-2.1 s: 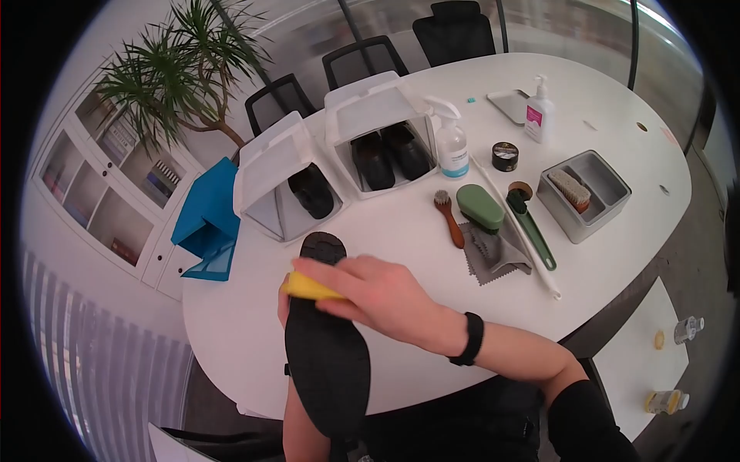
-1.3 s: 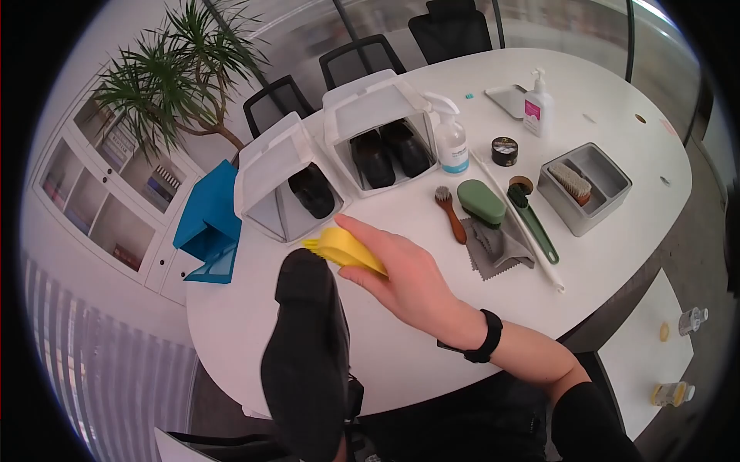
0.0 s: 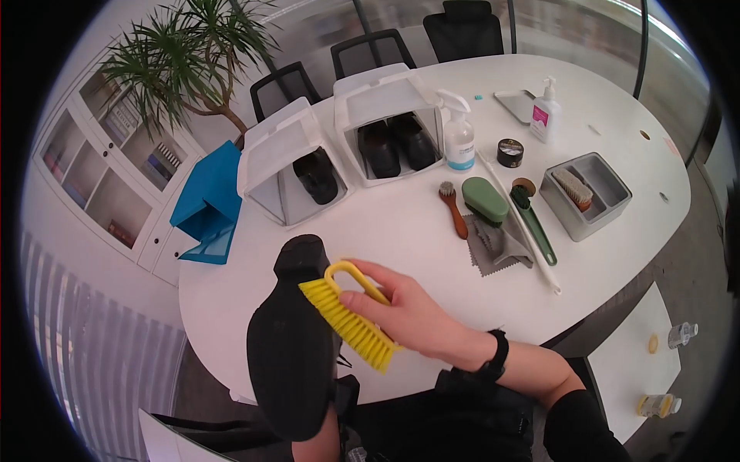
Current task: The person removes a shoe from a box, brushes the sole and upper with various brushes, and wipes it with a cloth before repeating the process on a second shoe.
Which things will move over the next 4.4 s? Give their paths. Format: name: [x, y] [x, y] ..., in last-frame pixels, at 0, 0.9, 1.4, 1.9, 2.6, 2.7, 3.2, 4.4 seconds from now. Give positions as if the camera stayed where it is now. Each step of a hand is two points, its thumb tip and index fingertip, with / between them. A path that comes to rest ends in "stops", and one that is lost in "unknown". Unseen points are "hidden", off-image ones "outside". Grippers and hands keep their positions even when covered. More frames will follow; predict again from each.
black leather shoe: [294, 335] [311, 276] [326, 270] [323, 258] [308, 228] [313, 234] [320, 238] [321, 247]
yellow scrub brush: [350, 315] [425, 234] [392, 249] [496, 211] [538, 202] [541, 198] [534, 208] [522, 219]
left hand: [287, 300]/[307, 282] [260, 272]/[281, 272] [284, 274]/[302, 271] [308, 273]/[304, 259] [292, 258]/[300, 241] [296, 261]/[298, 244] [303, 265]/[302, 245] [309, 265]/[313, 262]
right hand: [346, 294]/[342, 267] [417, 252]/[428, 219] [387, 256]/[397, 223] [490, 215]/[499, 191] [538, 209]/[544, 193] [542, 206]/[548, 190] [531, 220]/[541, 204] [509, 243]/[509, 230]

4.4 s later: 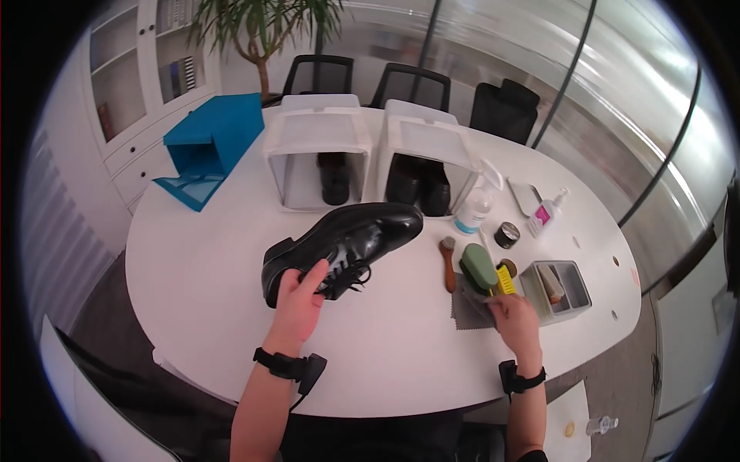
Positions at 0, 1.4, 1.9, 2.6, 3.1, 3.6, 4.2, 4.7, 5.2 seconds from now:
black leather shoe: [339, 247] [350, 260] [351, 271] [349, 264] [338, 266] [361, 253] [359, 242] [359, 230] [344, 245]
grey polishing cloth: [476, 300] [324, 247] [377, 239] [352, 254] [350, 249] [407, 214] [404, 197] [360, 216] [340, 240]
left hand: [321, 260]/[322, 258] [341, 286]/[339, 285] [337, 275]/[342, 272] [355, 300]/[347, 276] [344, 292]/[349, 286] [342, 264]/[342, 251] [339, 269]/[343, 247] [312, 269]/[332, 249] [340, 276]/[340, 252]
right hand: [492, 309]/[494, 298] [327, 291]/[308, 270] [365, 277]/[357, 253] [353, 306]/[328, 284] [339, 306]/[319, 275] [375, 250]/[372, 222] [381, 242]/[376, 216] [376, 252]/[366, 225] [356, 278]/[342, 254]

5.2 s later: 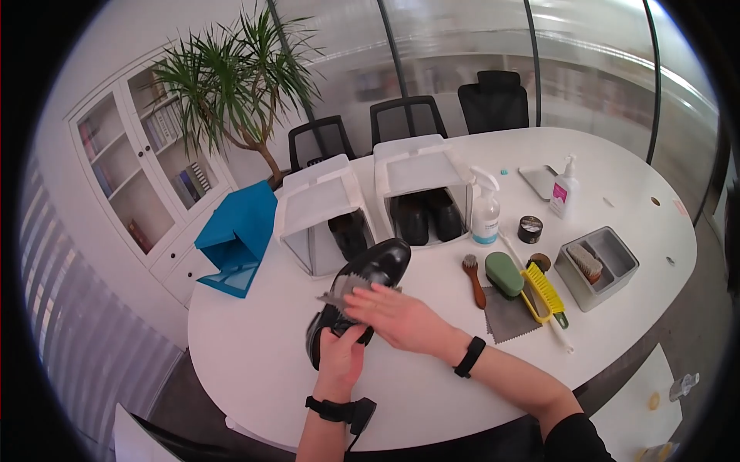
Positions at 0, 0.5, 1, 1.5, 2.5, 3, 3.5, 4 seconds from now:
black leather shoe: [357, 298] [377, 305] [377, 308] [361, 285] [357, 275] [365, 276] [345, 279] [368, 327]
grey polishing cloth: [350, 296] [361, 296] [426, 236] [396, 244] [368, 245] [378, 217] [365, 319] [352, 303]
left hand: [361, 325]/[355, 305] [383, 341]/[374, 313] [386, 343]/[387, 323] [344, 323]/[346, 300] [328, 288]/[352, 271] [335, 291]/[362, 272] [304, 295]/[347, 276] [318, 320]/[347, 302]
right hand: [373, 324]/[352, 308] [378, 317]/[357, 301] [455, 229]/[450, 218] [397, 278]/[395, 244] [380, 278]/[355, 263] [401, 255]/[367, 237] [388, 333]/[353, 332] [374, 330]/[341, 317]

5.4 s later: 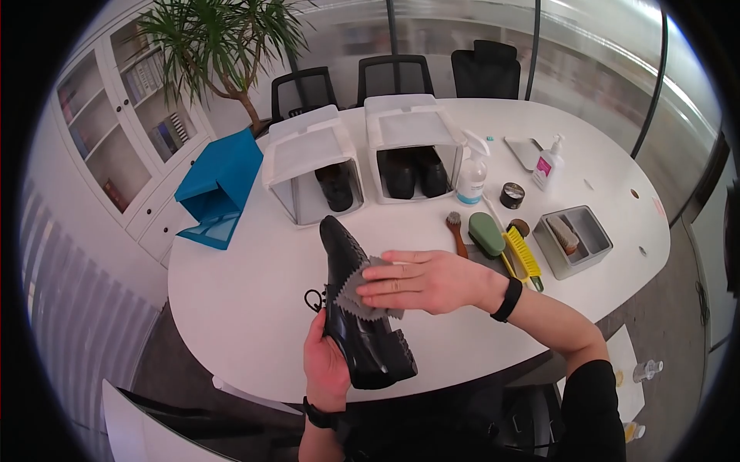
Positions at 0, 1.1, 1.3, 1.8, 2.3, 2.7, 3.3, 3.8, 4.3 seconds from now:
black leather shoe: [360, 307] [346, 302] [324, 292] [335, 289] [330, 288] [356, 302] [344, 320] [291, 296] [336, 330]
grey polishing cloth: [368, 291] [336, 300] [354, 330] [388, 314] [373, 277] [367, 257] [321, 270] [334, 315] [358, 312]
left hand: [319, 312]/[342, 295] [311, 296]/[333, 284] [297, 293]/[317, 278] [373, 314]/[364, 290] [387, 295]/[381, 303] [305, 294]/[355, 258] [294, 331]/[310, 275] [239, 293]/[247, 274] [302, 291]/[299, 295]
right hand: [405, 300]/[371, 298] [356, 324]/[328, 313] [377, 352]/[343, 337] [385, 308]/[371, 288] [394, 291]/[379, 276] [397, 304]/[358, 289] [354, 320]/[318, 299] [379, 345]/[339, 336] [381, 323]/[350, 311]

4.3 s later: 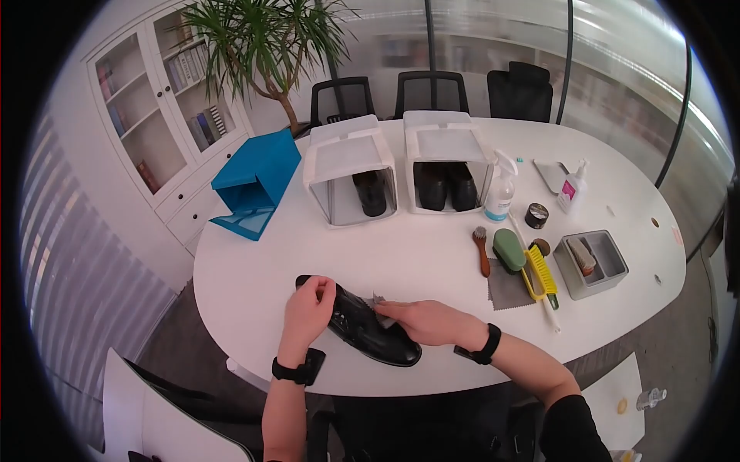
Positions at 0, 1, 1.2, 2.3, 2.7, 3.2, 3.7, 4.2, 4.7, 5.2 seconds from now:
black leather shoe: [360, 325] [376, 281] [369, 285] [351, 294] [364, 308] [381, 305] [378, 305] [353, 306] [362, 315] [358, 317]
grey polishing cloth: [383, 310] [348, 287] [388, 248] [425, 227] [389, 272] [385, 275] [397, 240] [357, 320] [349, 289] [368, 302]
left hand: [332, 284]/[329, 288] [351, 320]/[357, 290] [353, 320]/[361, 284] [360, 341]/[352, 298] [365, 353]/[360, 308] [374, 350]/[371, 309] [324, 327]/[354, 304] [303, 331]/[326, 320] [313, 325]/[329, 318] [330, 324]/[338, 317]
right hand: [403, 322]/[375, 307] [382, 296]/[351, 282] [411, 272]/[388, 253] [439, 234]/[429, 210] [388, 311]/[371, 294] [374, 304]/[361, 293] [387, 269]/[377, 254] [375, 362]/[357, 341] [374, 324]/[352, 307] [386, 326]/[372, 309]

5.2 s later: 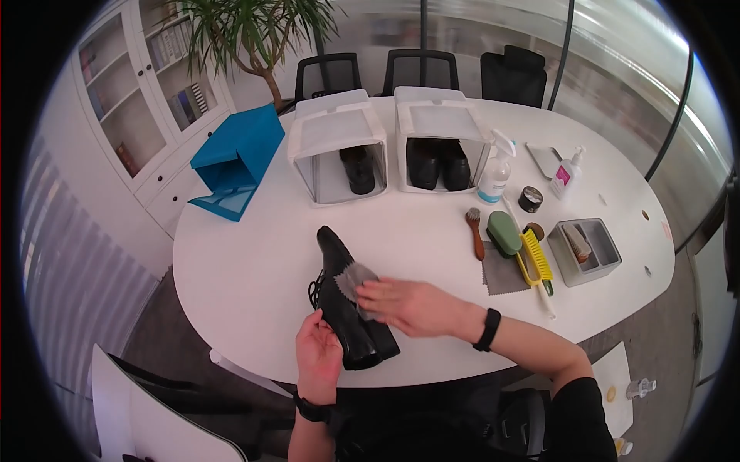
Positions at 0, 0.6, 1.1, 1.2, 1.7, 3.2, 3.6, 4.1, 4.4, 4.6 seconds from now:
black leather shoe: [348, 303] [360, 298] [365, 297] [365, 297] [366, 296] [351, 301] [350, 301] [350, 253] [370, 289] [381, 303]
grey polishing cloth: [360, 288] [432, 270] [394, 278] [394, 280] [403, 298] [351, 283] [393, 348] [442, 303] [451, 259] [416, 268]
left hand: [318, 311]/[327, 303] [358, 315]/[358, 301] [369, 312]/[368, 298] [369, 311]/[368, 298] [372, 310]/[372, 300] [323, 298]/[347, 290] [316, 292]/[342, 275] [360, 309]/[360, 291] [398, 322]/[371, 344] [412, 323]/[383, 343]
right hand: [380, 313]/[364, 295] [437, 241]/[441, 253] [381, 267]/[386, 262] [381, 269]/[386, 266] [386, 301]/[395, 302] [348, 319]/[335, 294] [408, 382]/[382, 365] [467, 267]/[446, 279] [456, 245]/[450, 254] [406, 288]/[400, 270]

